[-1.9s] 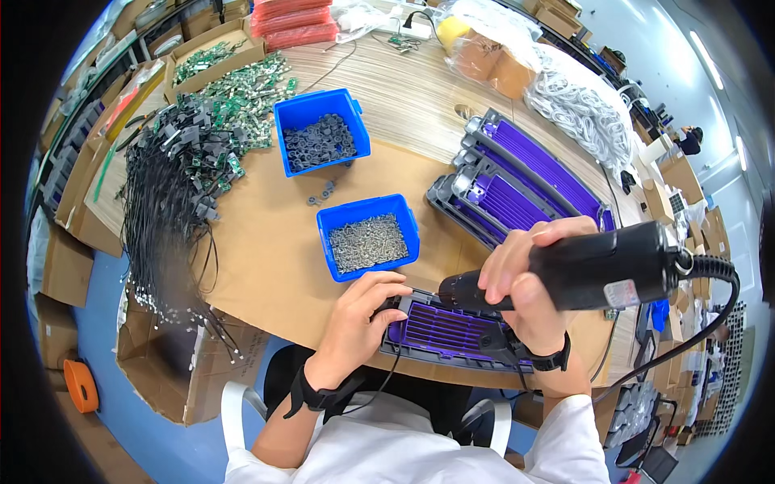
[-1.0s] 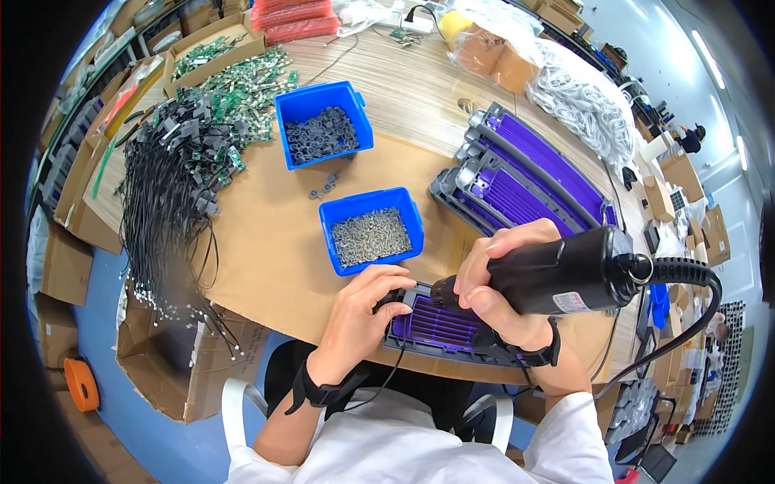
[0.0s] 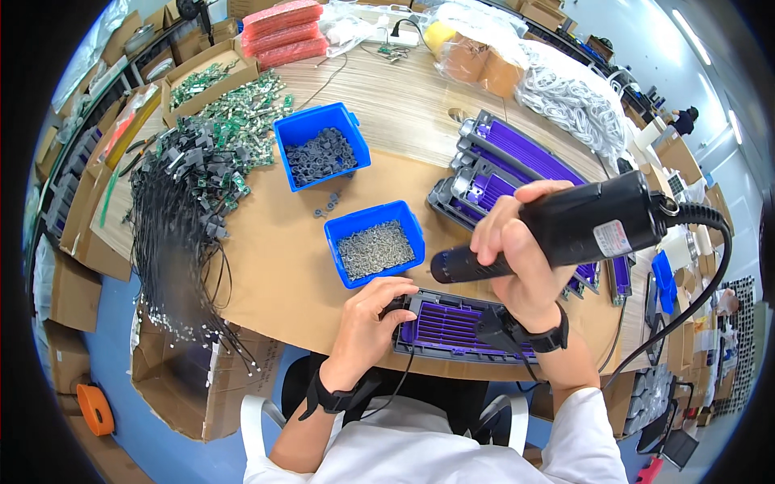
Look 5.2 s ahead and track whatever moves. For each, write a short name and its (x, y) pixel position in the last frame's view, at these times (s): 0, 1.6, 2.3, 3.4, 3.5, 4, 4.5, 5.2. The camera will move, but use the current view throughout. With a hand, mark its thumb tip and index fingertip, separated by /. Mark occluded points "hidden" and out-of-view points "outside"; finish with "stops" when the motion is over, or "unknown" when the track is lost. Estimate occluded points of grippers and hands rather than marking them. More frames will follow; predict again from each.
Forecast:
black electric screwdriver: (555, 232) (524, 219) (523, 226) (520, 262) (512, 262) (496, 261) (515, 259) (490, 267)
left hand: (411, 314)/(414, 289) (413, 316)/(411, 272) (413, 317)/(413, 272) (412, 314)/(411, 290) stops
right hand: (494, 226)/(516, 181) (473, 209)/(499, 175) (476, 219)/(501, 180) (429, 283)/(447, 237) (420, 286)/(434, 242) (405, 285)/(420, 247) (433, 276)/(456, 237) (410, 289)/(426, 255)

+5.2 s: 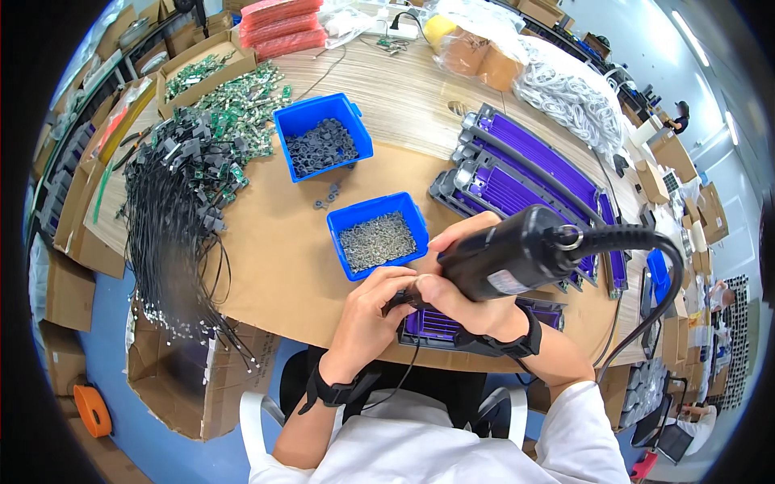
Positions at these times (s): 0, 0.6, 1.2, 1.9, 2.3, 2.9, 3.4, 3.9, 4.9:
black electric screwdriver: (499, 258) (540, 241) (537, 246) (535, 248) (534, 251) (528, 249) (542, 246) (521, 249) (487, 248)
right hand: (418, 280)/(435, 245) (482, 243)/(502, 203) (473, 252)/(499, 209) (460, 255)/(486, 216) (456, 260)/(483, 220) (450, 261)/(473, 220) (457, 259)/(481, 219) (432, 274)/(452, 232) (407, 299)/(419, 255)

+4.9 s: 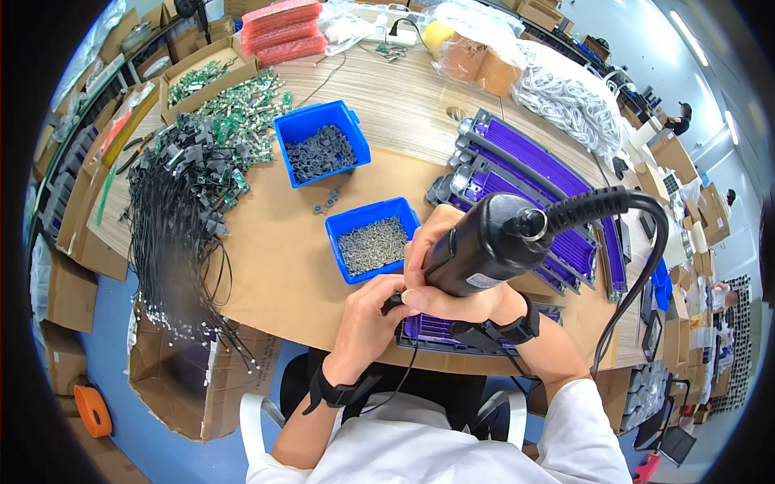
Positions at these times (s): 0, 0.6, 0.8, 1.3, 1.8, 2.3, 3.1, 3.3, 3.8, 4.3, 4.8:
black electric screwdriver: (478, 250) (573, 253) (528, 305) (547, 355) (552, 368) (652, 314) (637, 238) (633, 240) (573, 274) (570, 280) (536, 346)
purple and gray grille panel: (467, 329) (475, 323) (481, 337) (479, 347) (489, 351) (607, 270) (606, 234) (604, 236) (613, 237) stops
purple and gray grille panel: (515, 196) (515, 196) (515, 196) (515, 196) (515, 196) (515, 196) (515, 196) (515, 196) (515, 196) (558, 228) (523, 293)
left hand: (417, 310)/(412, 283) (425, 314)/(416, 279) (428, 322)/(420, 297) (419, 348)/(423, 328) (413, 352)/(413, 314) (467, 393)/(481, 329) (472, 380)/(488, 365) (469, 372)/(484, 360) (466, 375)/(479, 362) (421, 357)/(431, 347) (366, 311)/(372, 297)
right hand: (401, 300)/(412, 258) (497, 274)/(519, 230) (521, 316)/(527, 287) (549, 359)/(548, 331) (549, 358)/(556, 336) (638, 320)/(655, 308) (633, 241)/(640, 234) (626, 245)/(634, 236) (569, 279)/(581, 262) (572, 283)/(574, 270) (537, 343)/(537, 339)

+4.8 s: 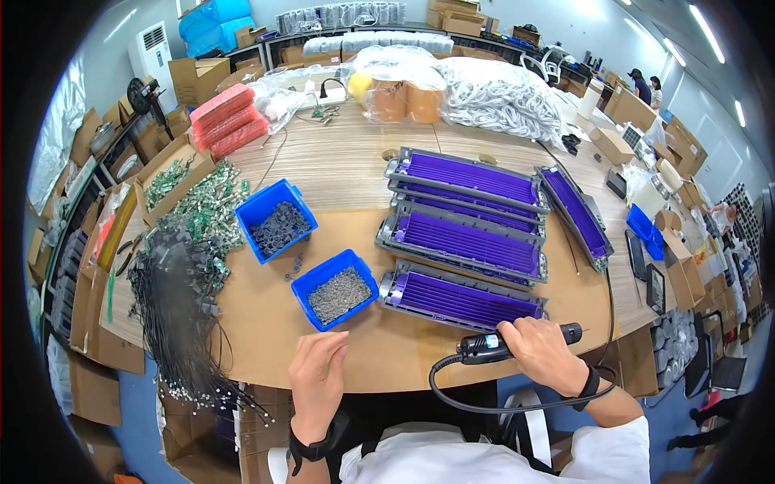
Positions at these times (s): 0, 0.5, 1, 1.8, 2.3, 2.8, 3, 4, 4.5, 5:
black electric screwdriver: (515, 344) (523, 316) (525, 315) (546, 347) (512, 365) (508, 358) (507, 357) (510, 340) (498, 331) (470, 313)
purple and gray grille panel: (463, 300) (471, 286) (467, 296) (481, 316) (462, 336) (460, 335) (458, 332) (460, 339) (453, 350) (453, 350)
gray bracket with black wire: hidden hidden hidden hidden hidden hidden (194, 253) (177, 219) (277, 286) (401, 346)
left hand: (343, 350)/(343, 337) (415, 347)/(421, 317) (424, 342)/(431, 315) (369, 366)/(373, 345) (234, 328)/(229, 319) (216, 281)/(205, 279) (206, 274)/(203, 270) (172, 246)/(178, 225) unknown
right hand: (516, 341)/(513, 336) (523, 315)/(517, 308) (525, 318)/(520, 303) (543, 341)/(536, 324) (516, 366)/(504, 350) (511, 365)/(503, 340) (511, 363)/(503, 340) (519, 345)/(508, 322) (500, 337)/(496, 319) (465, 336)/(468, 302)

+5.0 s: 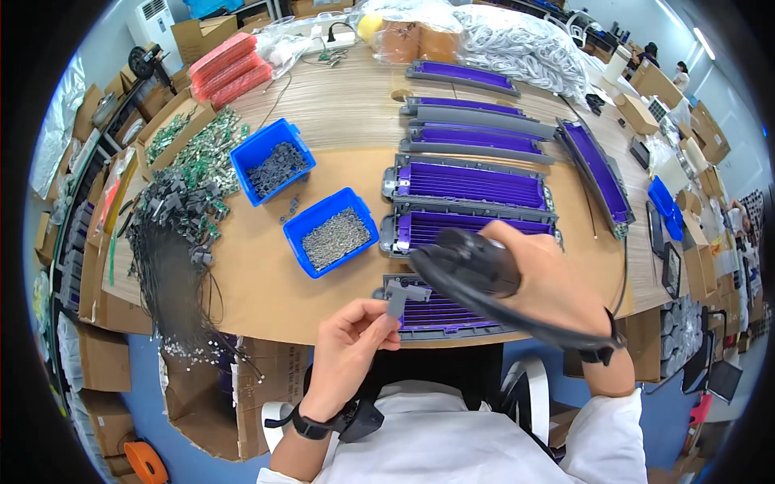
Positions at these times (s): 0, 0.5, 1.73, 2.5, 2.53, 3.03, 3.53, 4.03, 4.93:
black electric screwdriver: (482, 264) (416, 261) (489, 186) (422, 262) (422, 264) (418, 268) (419, 263) (415, 266) (407, 264)
left hand: (390, 316)/(396, 309) (403, 305)/(407, 307) (397, 303)/(395, 282) (400, 306)/(395, 280) (399, 306)/(395, 280) (398, 308)/(397, 289) (404, 308)/(402, 284) (398, 305)/(397, 279) (392, 304)/(390, 277)
right hand: (474, 290)/(480, 251) (427, 270)/(419, 242) (450, 225)/(456, 182) (431, 278)/(423, 248) (431, 278)/(422, 250) (425, 282)/(421, 254) (423, 283)/(418, 253) stops

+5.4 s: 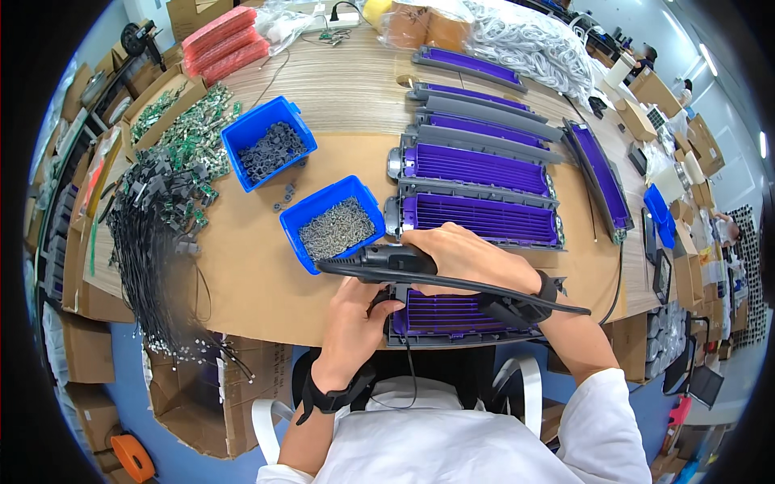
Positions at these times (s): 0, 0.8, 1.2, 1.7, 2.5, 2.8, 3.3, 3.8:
black electric screwdriver: (409, 264) (462, 171) (450, 168) (446, 169) (454, 165) (448, 169) (453, 169) (457, 170)
purple and gray grille panel: (464, 313) (453, 306) stops
left hand: (396, 307)/(392, 277) (393, 300)/(389, 273) (394, 298)/(391, 272) (393, 298)/(389, 270) (392, 299)/(379, 254) (396, 299)/(375, 243) stops
right hand: (420, 282)/(415, 254) (384, 188)/(410, 140) (379, 181)/(400, 140) (377, 181)/(396, 145) (388, 173)/(412, 128) (391, 174)/(415, 127) stops

